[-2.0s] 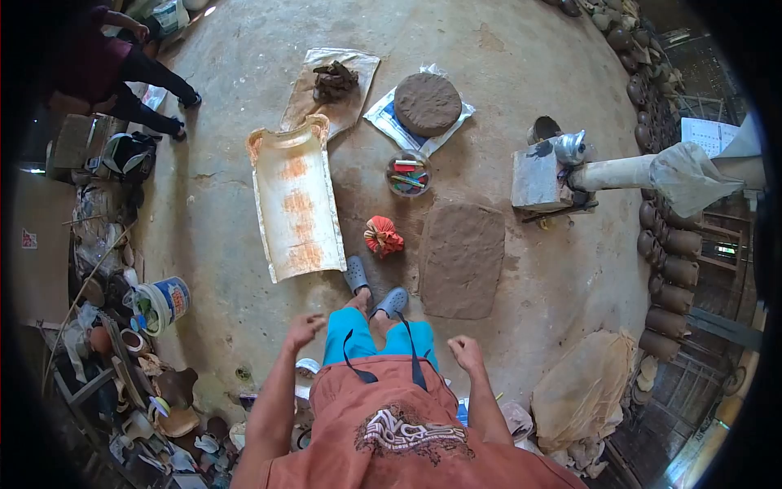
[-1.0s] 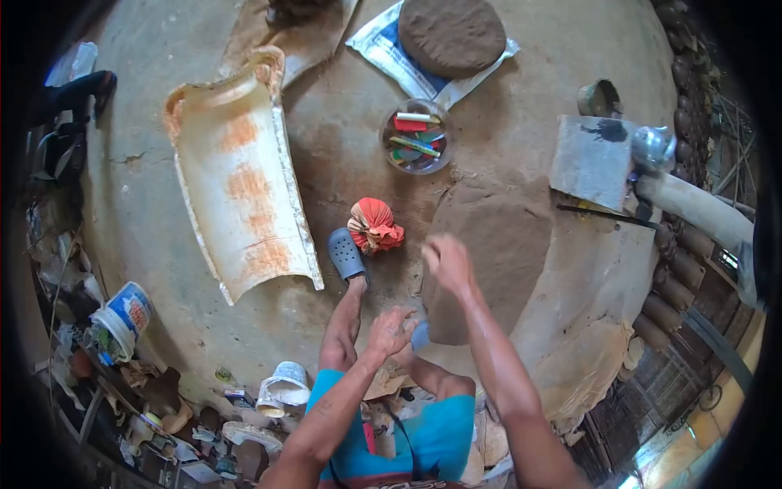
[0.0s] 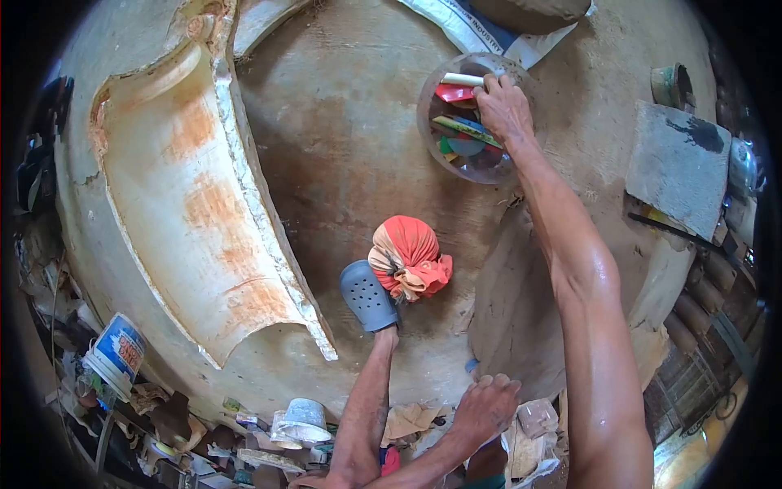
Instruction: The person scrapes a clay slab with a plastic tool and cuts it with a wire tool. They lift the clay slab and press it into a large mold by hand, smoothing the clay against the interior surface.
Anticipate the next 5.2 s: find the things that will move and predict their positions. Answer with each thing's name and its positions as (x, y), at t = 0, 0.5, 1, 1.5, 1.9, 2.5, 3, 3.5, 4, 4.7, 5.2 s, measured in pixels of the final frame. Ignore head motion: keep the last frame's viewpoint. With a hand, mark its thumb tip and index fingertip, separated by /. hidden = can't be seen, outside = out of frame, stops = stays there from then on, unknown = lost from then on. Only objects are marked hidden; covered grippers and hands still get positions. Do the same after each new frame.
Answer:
pink-red plastic scraper: (456, 93) (503, 88) (669, 287) (631, 254) (609, 272) (526, 383) (513, 400) (501, 417) (510, 390) (569, 329) (574, 363)
left hand: (516, 399)/(514, 382) (510, 386)/(508, 372) (529, 375)/(509, 347) (539, 386)/(506, 349) (521, 380)/(493, 348) (473, 393)/(463, 385) outside (470, 398)/(492, 378) (469, 395)/(491, 374) (472, 398)/(499, 376) (474, 405)/(499, 380)
right hand: (482, 96)/(483, 92) (519, 102)/(521, 102) (664, 292)/(660, 288) (626, 279)/(628, 270) (613, 294)/(614, 282) (539, 381)/(530, 379) (582, 287)/(571, 282) (520, 414)/(512, 410) (516, 391)/(513, 385) (583, 335)/(578, 329) (584, 367)/(580, 363)

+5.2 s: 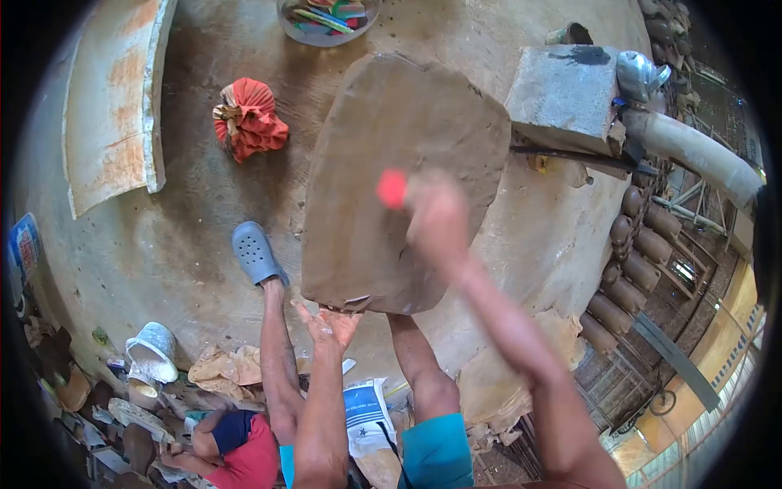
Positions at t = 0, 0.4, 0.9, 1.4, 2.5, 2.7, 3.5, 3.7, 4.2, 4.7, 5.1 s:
pink-red plastic scraper: (393, 188) (382, 262) (467, 92) (393, 297) (499, 115) (461, 191) (485, 169) (452, 259) (443, 159) (397, 289) (442, 291)
left hand: (293, 296)/(334, 280) (321, 299)/(357, 282) (293, 301)/(299, 295) (293, 309)/(289, 301) (298, 359)/(271, 341) (297, 375)/(270, 357) (306, 381)/(263, 344) (302, 380)/(262, 343) stops
right hand: (414, 201)/(406, 193) (393, 271)/(387, 259) (480, 111)/(471, 103) (414, 297)/(409, 284) (512, 136)/(504, 125) (477, 203)/(472, 193) (502, 181)/(496, 172) (459, 271)/(455, 261) (460, 183)/(453, 167) (403, 297)/(398, 286) (437, 301)/(438, 295)

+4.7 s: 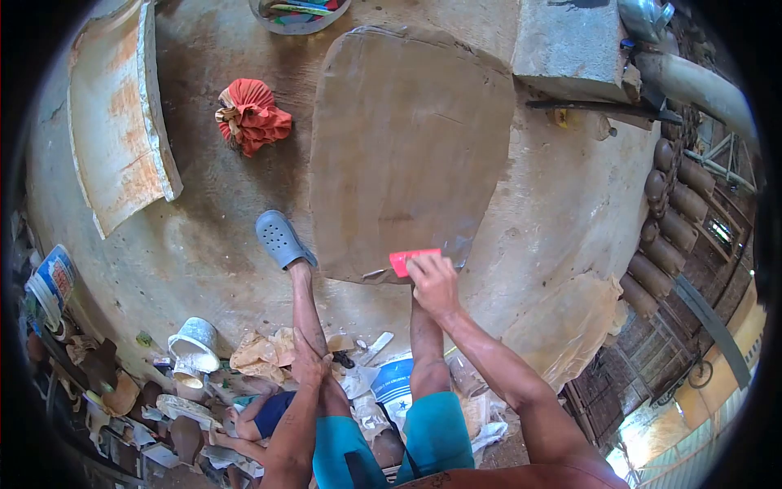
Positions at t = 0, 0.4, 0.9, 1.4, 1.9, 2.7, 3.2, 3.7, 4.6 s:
pink-red plastic scraper: (412, 260) (462, 259) (347, 255) (459, 273) (493, 62) (336, 54) (335, 283) (393, 148) (416, 259)
left hand: (331, 357)/(291, 329) (328, 356)/(289, 325) (324, 352)/(291, 328) (326, 356)/(287, 324) (328, 366)/(293, 341) (328, 351)/(295, 324) (310, 349)/(276, 313) (318, 357)/(282, 321) (327, 354)/(293, 326)
right hand: (419, 267)/(412, 257) (457, 269)/(458, 262) (340, 269)/(344, 258) (462, 266)/(462, 267) (482, 63)/(484, 69) (360, 66)/(351, 59) (351, 287)/(347, 277) (415, 159)/(406, 147) (425, 263)/(419, 250)

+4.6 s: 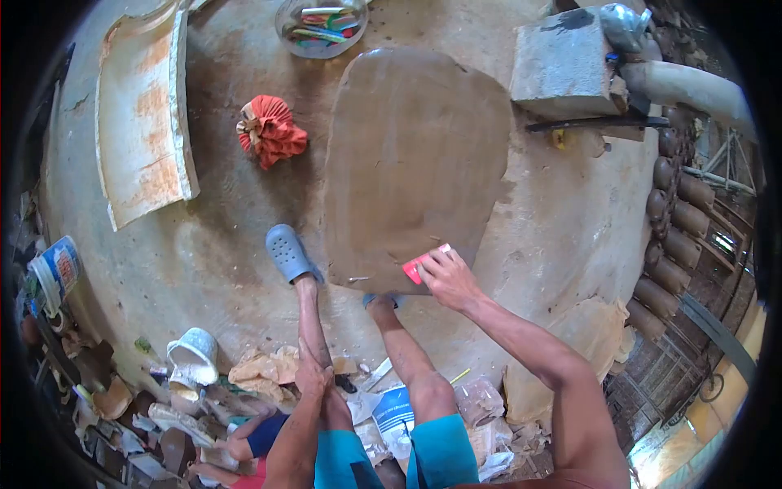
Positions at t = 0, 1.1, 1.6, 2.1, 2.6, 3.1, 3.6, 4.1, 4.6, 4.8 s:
pink-red plastic scraper: (422, 265) (386, 244) (476, 288) (309, 261) (478, 244) (374, 72) (331, 290) (261, 208) (255, 102) (266, 62)
left hand: (329, 367)/(297, 336) (323, 366)/(288, 331) (306, 363)/(278, 323) (296, 359)/(274, 315) (308, 365)/(277, 323) (324, 364)/(286, 331) (253, 345)/(238, 331) (152, 287)/(158, 281) (128, 243)/(132, 245) (114, 196)/(110, 199)
right hand: (430, 269)/(424, 257) (382, 257)/(384, 248) (468, 287)/(470, 285) (315, 271)/(318, 267) (477, 231)/(476, 240) (385, 77)/(383, 77) (341, 293)/(333, 281) (239, 206)/(245, 201) (230, 82)/(240, 82) (237, 49)/(251, 48)

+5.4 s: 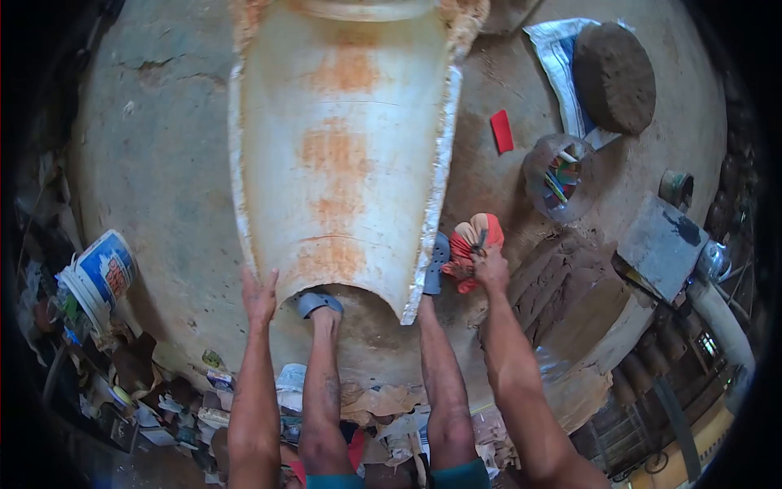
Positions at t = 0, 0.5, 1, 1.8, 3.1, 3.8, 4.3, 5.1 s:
red-orange tied cloth pouch: (474, 248) (400, 320) (334, 250) (342, 75) outside (248, 1) (451, 116) (512, 30)
left hand: (276, 266)/(254, 256) (274, 260)/(264, 245) (272, 257)/(261, 239) (270, 259)/(262, 244) (272, 262)/(264, 247) (272, 264)/(260, 246) (279, 267)/(268, 252) (403, 323)/(359, 306)
right hand: (471, 253)/(491, 247) (379, 350)/(398, 338) (333, 276)/(340, 263) (339, 77)/(341, 62) outside outside (445, 81)/(469, 65) (528, 41)/(530, 28)

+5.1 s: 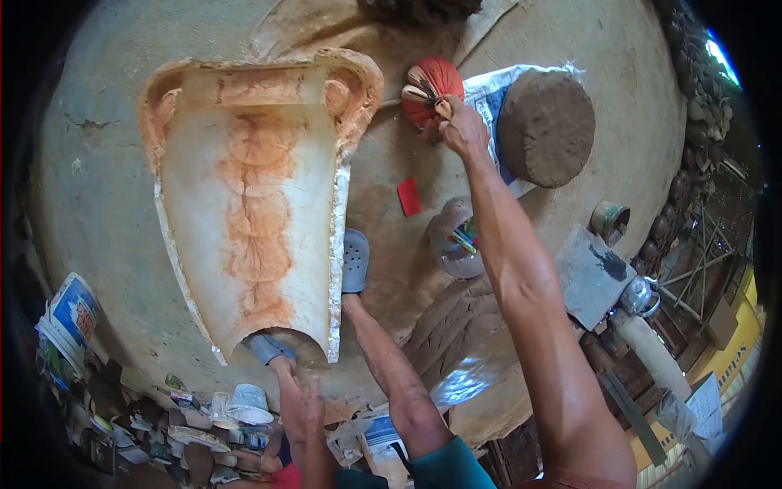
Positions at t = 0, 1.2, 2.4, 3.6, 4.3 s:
long black bow wire cutter: hidden (589, 358) (585, 359) (528, 387) (563, 386)
left hand: (316, 378)/(284, 364) (301, 423)/(289, 406) (488, 428)/(486, 419) (566, 371)/(563, 373) (541, 418)/(537, 419)
right hand: (440, 119)/(446, 99) (432, 454)/(432, 455) (592, 365)/(597, 364) (508, 434)/(512, 427) (547, 418)/(541, 415)

